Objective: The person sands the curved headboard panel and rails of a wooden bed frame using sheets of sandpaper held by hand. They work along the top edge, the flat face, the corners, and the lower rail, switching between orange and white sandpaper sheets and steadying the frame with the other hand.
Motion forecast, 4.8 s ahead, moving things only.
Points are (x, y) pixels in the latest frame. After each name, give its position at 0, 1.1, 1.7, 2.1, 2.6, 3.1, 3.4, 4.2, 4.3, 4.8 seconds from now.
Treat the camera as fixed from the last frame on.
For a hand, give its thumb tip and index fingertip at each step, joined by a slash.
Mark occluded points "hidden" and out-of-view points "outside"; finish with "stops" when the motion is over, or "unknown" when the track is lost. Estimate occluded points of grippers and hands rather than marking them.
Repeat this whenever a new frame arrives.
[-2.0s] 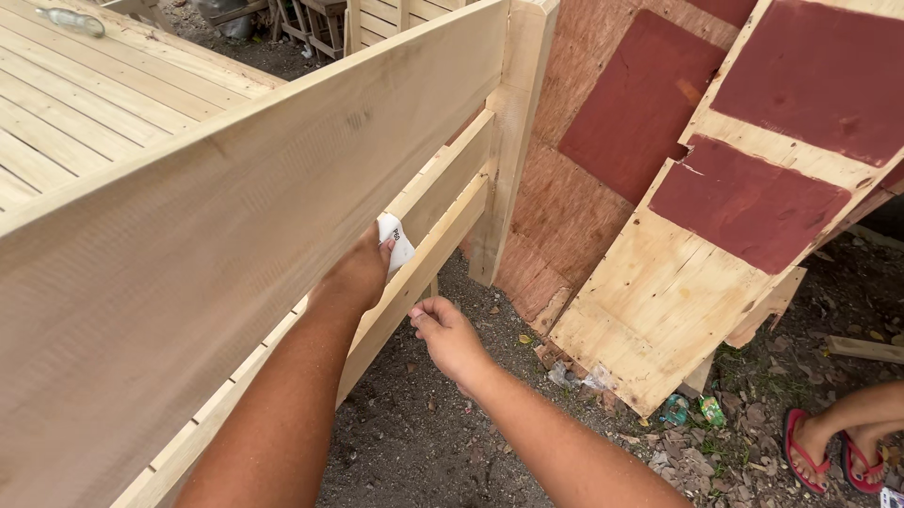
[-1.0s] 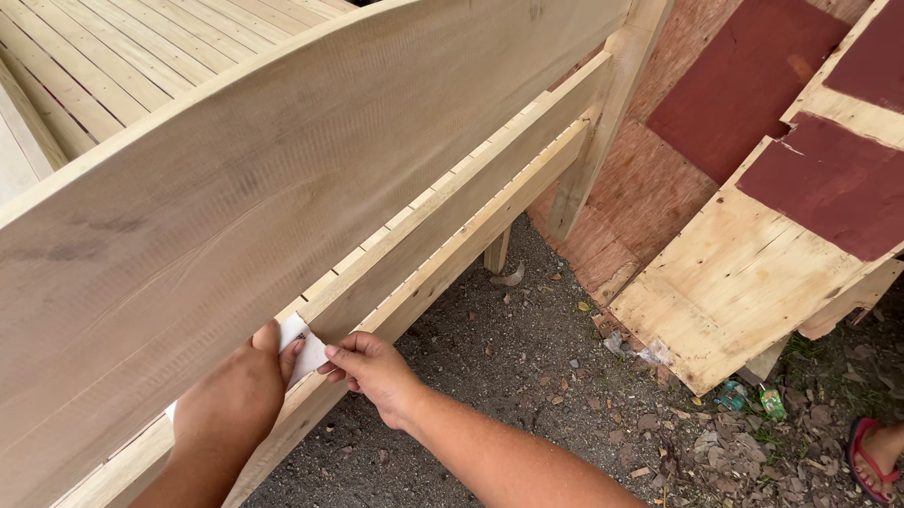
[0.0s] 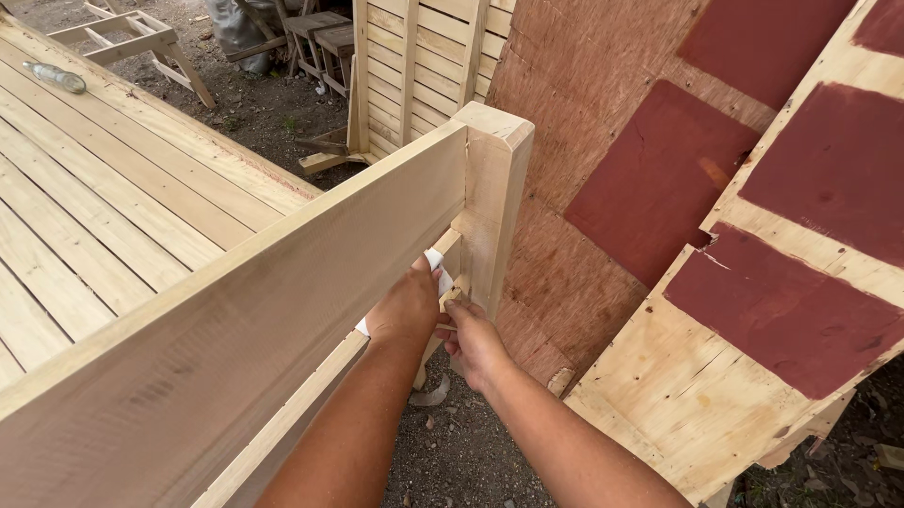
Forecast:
orange sandpaper sheet with white backing: (436, 271) (376, 342) (438, 272) (313, 411) (453, 256) (408, 296) (260, 457) outside outside (347, 363)
left hand: (437, 272)/(410, 264) (378, 346)/(350, 348) (438, 272)/(417, 271) (313, 417)/(279, 420) (455, 251)/(430, 245) (409, 301)/(383, 296) (256, 468)/(225, 477) outside outside (345, 361)/(317, 376)
right hand: (451, 304)/(444, 304) (439, 306)/(434, 310) (471, 317)/(466, 321) (418, 314)/(411, 316) (489, 300)/(485, 301) (449, 314)/(446, 317) (333, 399)/(332, 397) (261, 490)/(261, 487) (281, 471)/(281, 470) (400, 362)/(396, 363)

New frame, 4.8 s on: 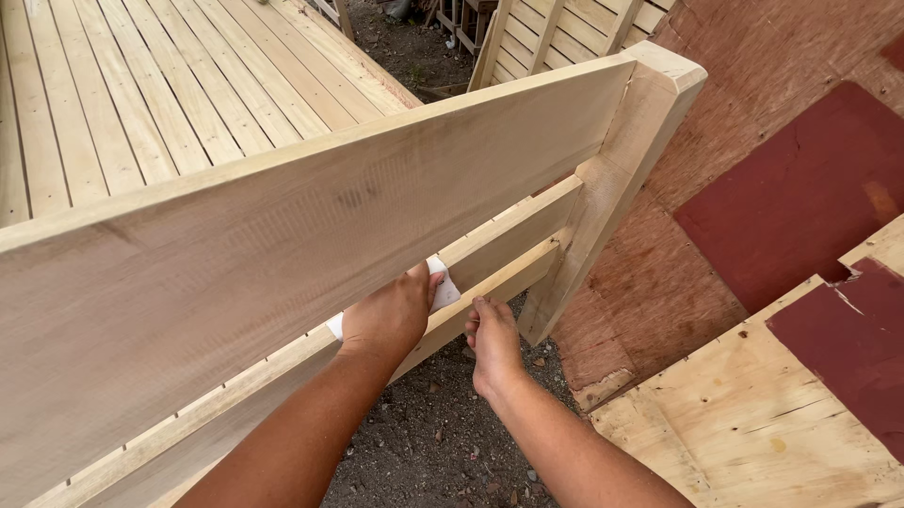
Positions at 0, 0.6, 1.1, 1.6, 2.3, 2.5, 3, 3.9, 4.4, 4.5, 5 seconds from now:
orange sandpaper sheet with white backing: (439, 282) (561, 206) (426, 281) (354, 334) (452, 256) (379, 299) outside (66, 489) outside outside outside
left hand: (439, 279)/(410, 286) (562, 202)/(538, 202) (427, 282)/(399, 287) (356, 371)/(337, 301) (455, 273)/(457, 230) (375, 321)/(383, 272) outside/(23, 482) (132, 476)/(86, 436) outside outside outside
right hand: (480, 301)/(474, 302) (589, 282)/(584, 285) (441, 293)/(435, 299) (380, 331)/(375, 339) (491, 277)/(494, 265) (414, 302)/(417, 285) (198, 427)/(192, 406) (106, 494)/(84, 426) outside outside outside

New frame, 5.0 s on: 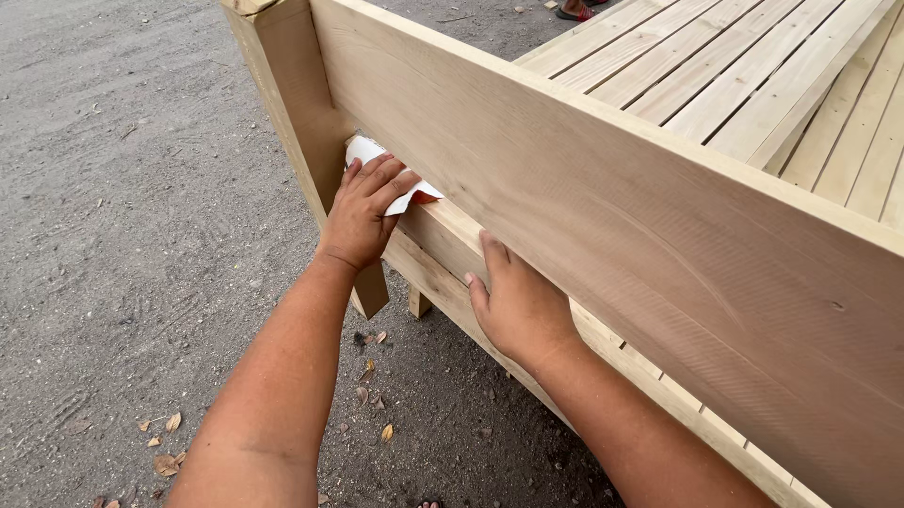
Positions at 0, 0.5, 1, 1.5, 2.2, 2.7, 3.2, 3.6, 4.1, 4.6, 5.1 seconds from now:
orange sandpaper sheet with white backing: (390, 175) (431, 233) (413, 227) (394, 222) (368, 202) (362, 190) (422, 248) (396, 231) (417, 251) (429, 258) (359, 204)
left hand: (400, 205)/(415, 174) (475, 259)/(443, 229) (450, 251)/(417, 220) (413, 220)/(387, 193) (383, 203)/(372, 184) (371, 193)/(361, 173) (446, 256)/(409, 232) (412, 231)/(416, 222) (437, 255)/(448, 237) (443, 263)/(459, 247) (371, 202)/(389, 199)
right hand: (470, 277)/(491, 236) (442, 249)/(466, 222) (434, 255)/(458, 224) (424, 256)/(454, 225) (426, 258)/(459, 220) (431, 257)/(466, 216) (435, 264)/(467, 230) (433, 260)/(467, 222) (439, 259)/(476, 226) stops

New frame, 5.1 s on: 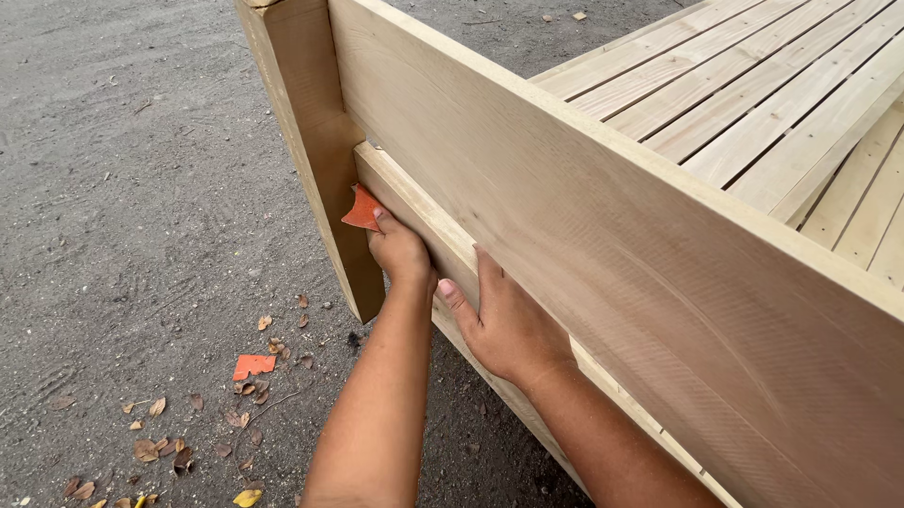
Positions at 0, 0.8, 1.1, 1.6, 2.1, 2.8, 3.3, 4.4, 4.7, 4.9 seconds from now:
orange sandpaper sheet with white backing: (363, 209) (366, 218) (421, 274) (397, 239) (382, 214) (426, 241) (362, 170) outside (509, 327) (446, 260)
left hand: (376, 208)/(395, 206) (383, 215)/(394, 217) (437, 276)/(425, 250) (410, 238)/(414, 223) (397, 213)/(412, 205) (449, 252)/(432, 219) (391, 190)/(390, 165) outside (482, 345)/(532, 367) (420, 274)/(464, 301)
right hand: (444, 284)/(487, 251) (436, 288)/(479, 238) (438, 285)/(479, 243) (444, 286)/(487, 253) (443, 287)/(489, 254) (434, 291)/(486, 248) (442, 286)/(487, 247) outside (605, 504)/outside (539, 458)/(614, 479)

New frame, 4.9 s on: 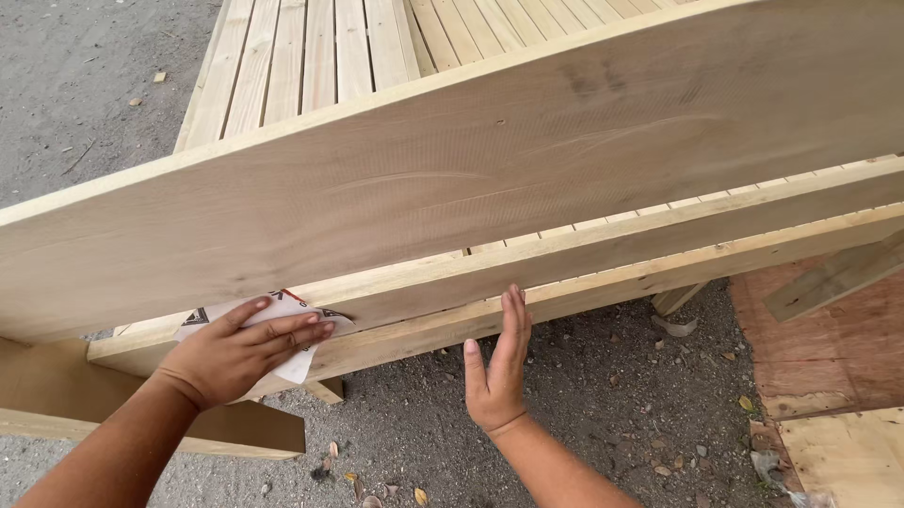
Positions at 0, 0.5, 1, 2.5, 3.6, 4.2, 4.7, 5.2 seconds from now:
orange sandpaper sheet with white backing: (277, 327) (543, 294) (613, 313) (360, 334) (315, 367) (348, 357) (381, 342) (372, 334)
left hand: (275, 359)/(324, 332) (542, 334)/(576, 313) (571, 282)/(581, 302) (242, 318)/(254, 335) (249, 327)/(244, 325) (252, 327)/(245, 324) (246, 328)/(240, 325) (236, 329)/(243, 316)
right hand: (472, 339)/(508, 294) (579, 334)/(581, 313) (610, 337)/(598, 313) (327, 330)/(332, 297) (286, 367)/(290, 350) (323, 353)/(320, 343) (365, 334)/(374, 316) (343, 325)/(384, 315)

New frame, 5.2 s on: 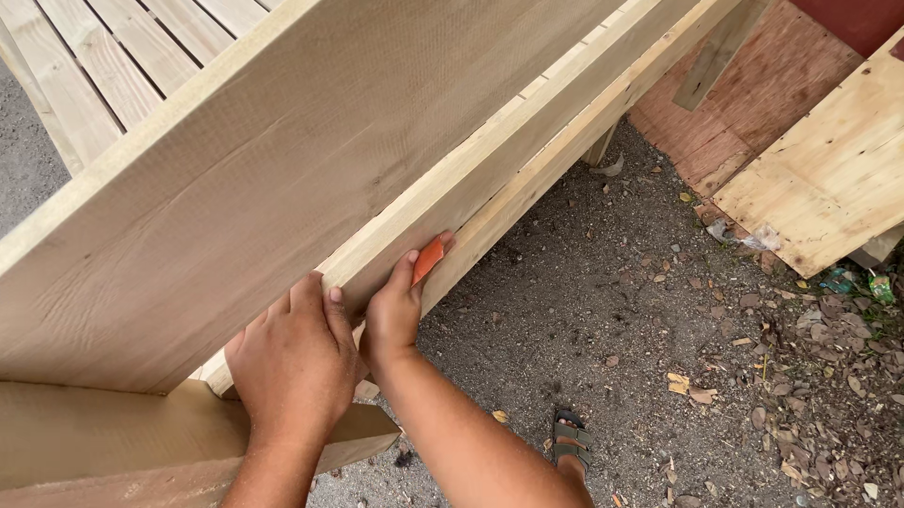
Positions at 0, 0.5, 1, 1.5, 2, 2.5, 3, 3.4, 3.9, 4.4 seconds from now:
orange sandpaper sheet with white backing: (428, 258) (406, 277) (427, 256) (480, 207) (523, 155) (555, 119) (550, 132) (454, 219) (644, 27) (523, 176)
left hand: (330, 291)/(317, 285) (326, 297)/(311, 289) (398, 232)/(382, 253) (419, 213)/(396, 221) (417, 217)/(396, 234) (413, 219)/(394, 233) (395, 218)/(381, 245) (398, 214)/(393, 241) (522, 145)/(494, 149) (500, 126)/(491, 138)
right hand: (401, 260)/(423, 240) (402, 270)/(420, 255) (419, 247)/(450, 224) (474, 196)/(484, 182) (505, 148)/(522, 134) (534, 121)/(549, 100) (529, 133)/(543, 119) (425, 214)/(459, 181) (639, 18)/(658, 1) (517, 166)/(533, 144)

